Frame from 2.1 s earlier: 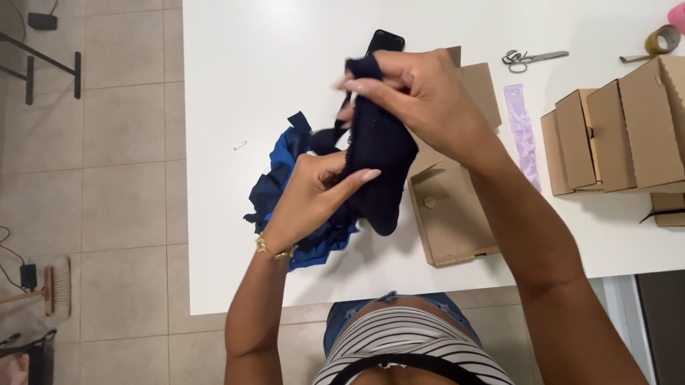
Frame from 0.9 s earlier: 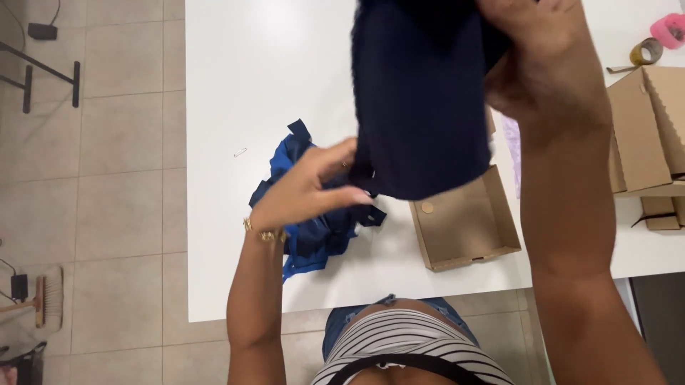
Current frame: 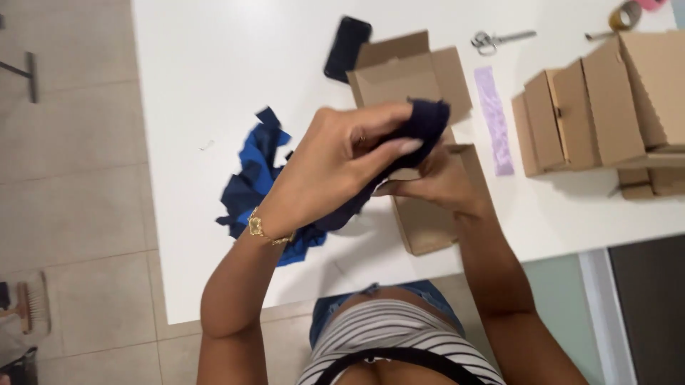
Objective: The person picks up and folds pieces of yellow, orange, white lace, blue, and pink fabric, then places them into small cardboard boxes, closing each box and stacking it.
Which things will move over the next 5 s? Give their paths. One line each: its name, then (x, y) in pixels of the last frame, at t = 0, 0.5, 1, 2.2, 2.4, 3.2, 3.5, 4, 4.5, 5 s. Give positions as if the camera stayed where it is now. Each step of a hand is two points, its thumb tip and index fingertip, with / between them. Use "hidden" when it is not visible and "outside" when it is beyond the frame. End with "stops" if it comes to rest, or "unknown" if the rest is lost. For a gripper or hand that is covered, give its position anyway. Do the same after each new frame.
dark navy fabric piece: (401, 150) (544, 181) (427, 207) (408, 181) stops
navy satin piece with long tail: hidden hidden (285, 207) (283, 182) (285, 162) (498, 128) (550, 144) (533, 160) (459, 191) (444, 190)
left hand: (417, 144)/(430, 123) (523, 187)/(539, 173) (390, 186)/(385, 173) (227, 132)/(240, 166) (224, 95)/(247, 121) (387, 199)/(395, 171) (360, 177)/(377, 159) (441, 189)/(462, 171) (417, 219)/(430, 215) (424, 218)/(427, 205)
right hand: (384, 193)/(382, 140) (477, 196)/(482, 188) (433, 222)/(438, 209) (349, 240)/(329, 211) (351, 237)/(329, 216) (447, 126)/(433, 120) (492, 132)/(480, 118) (541, 168)/(536, 146) (461, 200)/(454, 186) (458, 215)/(457, 185)

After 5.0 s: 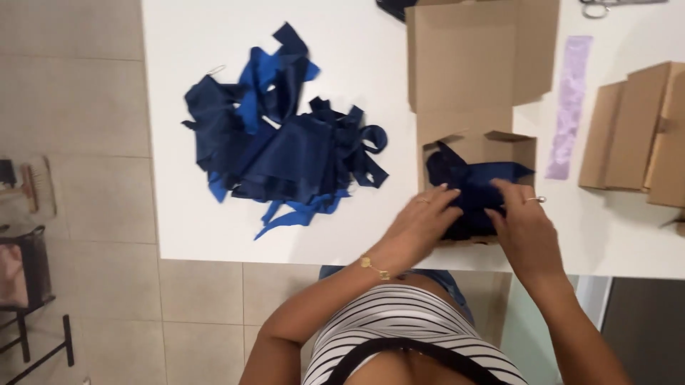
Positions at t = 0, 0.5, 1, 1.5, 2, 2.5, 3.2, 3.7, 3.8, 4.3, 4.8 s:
stack of navy satin pieces: (291, 158) (278, 158) (247, 163) (333, 177) (395, 227) (544, 200) (474, 190) (455, 190) stops
bunch of royal blue scraps: (300, 211) (300, 211) (300, 211) (300, 211) (300, 211) (300, 211) (300, 211) (294, 191) (286, 197) (273, 203) (288, 206)
left hand: (449, 214)/(455, 199) (305, 165)/(296, 143) (215, 170)/(225, 165) (366, 217)/(359, 178) (372, 229)/(377, 200) (520, 204)/(538, 186) (443, 185)/(448, 169) (291, 173)/(294, 165) (288, 175)/(293, 171) (288, 216)/(296, 212) (304, 208)/(295, 183)
right hand: (485, 216)/(495, 184) (417, 199)/(413, 177) (327, 186)/(325, 158) (380, 167)/(360, 157) (416, 226)/(420, 202) (519, 229)/(593, 173) (440, 221)/(451, 170) (396, 200)/(392, 173) (358, 203)/(352, 177) (313, 213)/(308, 189) (318, 214)/(323, 195)

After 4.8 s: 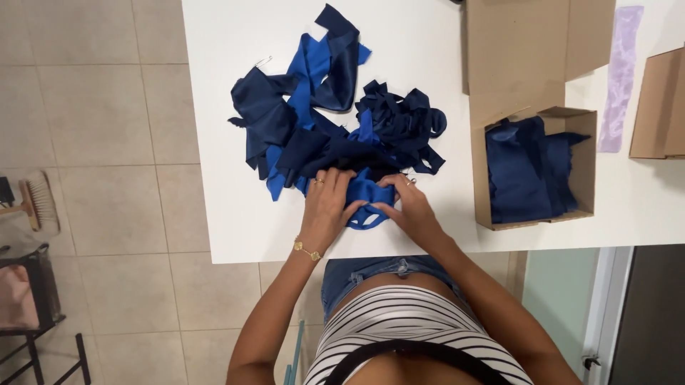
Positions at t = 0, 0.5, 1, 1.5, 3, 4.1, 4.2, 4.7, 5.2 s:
bunch of royal blue scraps: (366, 198) (381, 226) (663, 161) (588, 166) (579, 170) stops
dark navy fabric panel: (337, 153) (337, 153) (337, 153) (337, 153) (388, 188) (537, 177) (531, 175) (541, 175) hidden
bunch of navy fabric strips: (401, 125) (401, 125) (401, 125) (401, 125) (401, 125) (401, 125) (401, 125) (403, 121) outside
left hand: (361, 200)/(354, 175) (393, 231)/(406, 217) (481, 208)/(479, 176) (588, 184)/(601, 149) (357, 174)/(359, 140) (387, 174)/(393, 169) (390, 165)/(381, 144) (385, 124)/(410, 106) (657, 147)/outside
right hand: (375, 205)/(381, 185) (398, 230)/(390, 215) (646, 186)/(674, 194) (572, 192)/(597, 167) (416, 174)/(415, 164) (536, 171)/(553, 143) (508, 182)/(517, 149) (508, 175)/(512, 150) (537, 196)/(576, 146)

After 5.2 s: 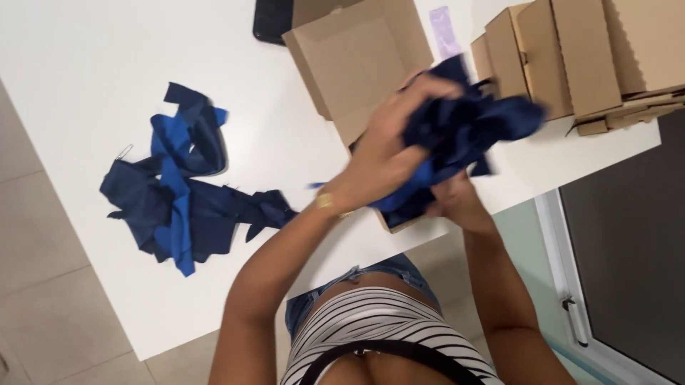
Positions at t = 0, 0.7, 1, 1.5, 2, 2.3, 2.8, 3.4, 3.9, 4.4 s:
bunch of navy fabric strips: (460, 128) (423, 164) (407, 150) (406, 165) (405, 163) (405, 163) (405, 163) (405, 163) hidden hidden
navy satin scrap: (209, 219) (209, 219) (209, 219) (209, 219) (177, 225) (236, 239) (440, 171) (622, 138) (423, 152) (398, 148)
royal blue fabric piece: (177, 198) (177, 198) (177, 198) (177, 198) (166, 172) (185, 188) stops
left hand: (425, 144)/(459, 101) (399, 166)/(404, 142) (414, 195)/(403, 155) (238, 228)/(210, 215) (168, 239)/(173, 225) (221, 256)/(220, 238) (400, 182)/(408, 165) (475, 179)/(489, 140) (431, 179)/(442, 145) (424, 180)/(428, 157)
right hand: (406, 194)/(422, 140) (457, 144)/(455, 135) (412, 160)/(393, 142) (395, 201)/(380, 161) (302, 236)/(284, 222) (287, 204)/(243, 197) (430, 169)/(446, 138) (590, 136)/(657, 126) (445, 168)/(458, 130) (406, 170)/(410, 141)

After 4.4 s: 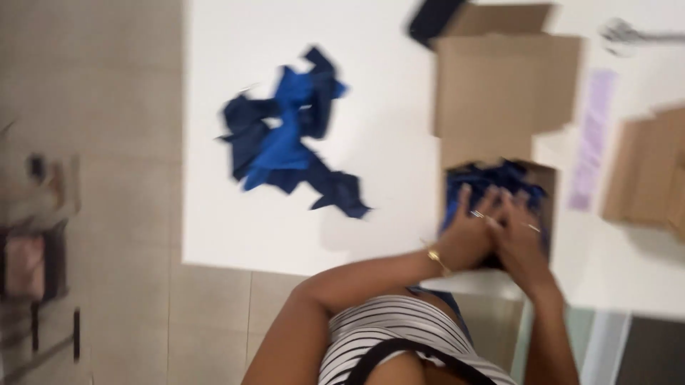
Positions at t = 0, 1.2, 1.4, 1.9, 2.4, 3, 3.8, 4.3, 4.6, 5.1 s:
navy satin scrap: (495, 198) (503, 229) (503, 229) (503, 229) (503, 229) (503, 229) (503, 229) (503, 229) (503, 229) hidden
royal blue fabric piece: (280, 139) (289, 204) (285, 207) (351, 216) (549, 229) (469, 220) (472, 225) stops
small navy fabric rectangle: (287, 176) (287, 176) (287, 176) (287, 176) (287, 176) (287, 176) (293, 168) (319, 177) (346, 190) (522, 250)
left hand: (503, 240)/(519, 220) (247, 158)/(262, 188) (240, 154)/(239, 193) (365, 241)/(378, 216) (444, 298)/(449, 290) (495, 254)/(502, 216) (273, 164)/(274, 164) (311, 163)/(298, 158) (349, 200)/(350, 194) (342, 169)/(339, 151)
right hand: (489, 222)/(506, 196) (327, 219)/(312, 201) (341, 253)/(325, 227) (400, 214)/(365, 209) (557, 237)/(556, 221) (478, 244)/(490, 209) (367, 217)/(364, 188) (364, 207)/(364, 183) (363, 228)/(378, 178) (530, 244)/(554, 236)

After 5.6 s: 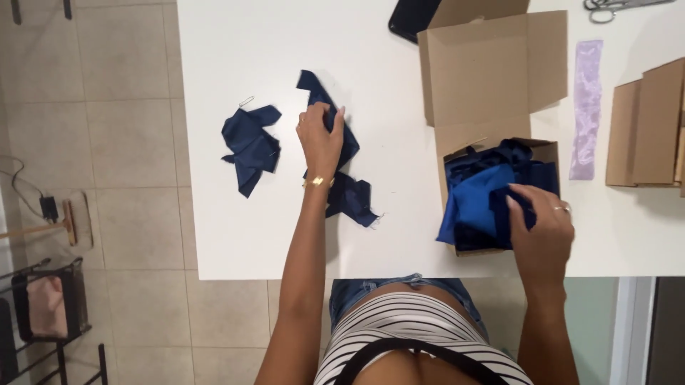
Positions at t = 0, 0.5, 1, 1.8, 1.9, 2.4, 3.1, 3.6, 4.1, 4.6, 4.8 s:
small navy fabric rectangle: (516, 212) (523, 228) hidden hidden hidden hidden hidden hidden hidden hidden hidden
bent navy satin strip: (330, 120) (508, 200) (527, 203) hidden hidden hidden hidden hidden hidden hidden hidden
frayed navy fabric scrap: (351, 199) (351, 199) (351, 199) (562, 204) (540, 201) (528, 197) (528, 197) (528, 197) hidden hidden hidden
pointed navy fabric scrap: (252, 144) (252, 144) (252, 144) (252, 144) (252, 144) (249, 142) (298, 144) (424, 161) (527, 192) (522, 191) (525, 197)
left hand: (341, 111)/(334, 117) (477, 206)/(492, 180) (329, 196)/(309, 181) (557, 212)/(566, 171) (541, 203)/(545, 164) (295, 154)/(261, 130) (300, 144)/(287, 122) (425, 169)/(419, 156) (510, 214)/(517, 184) (509, 205)/(476, 176) (514, 219)/(482, 182)
right hand: (509, 200)/(509, 188) (508, 196)/(524, 183) (519, 230)/(520, 211) (563, 233)/(644, 195) (555, 224)/(610, 191) (480, 207)/(491, 178) (442, 219)/(432, 192) (604, 234)/(609, 214) (499, 229)/(509, 186) (493, 226)/(509, 171) (510, 235)/(524, 178)

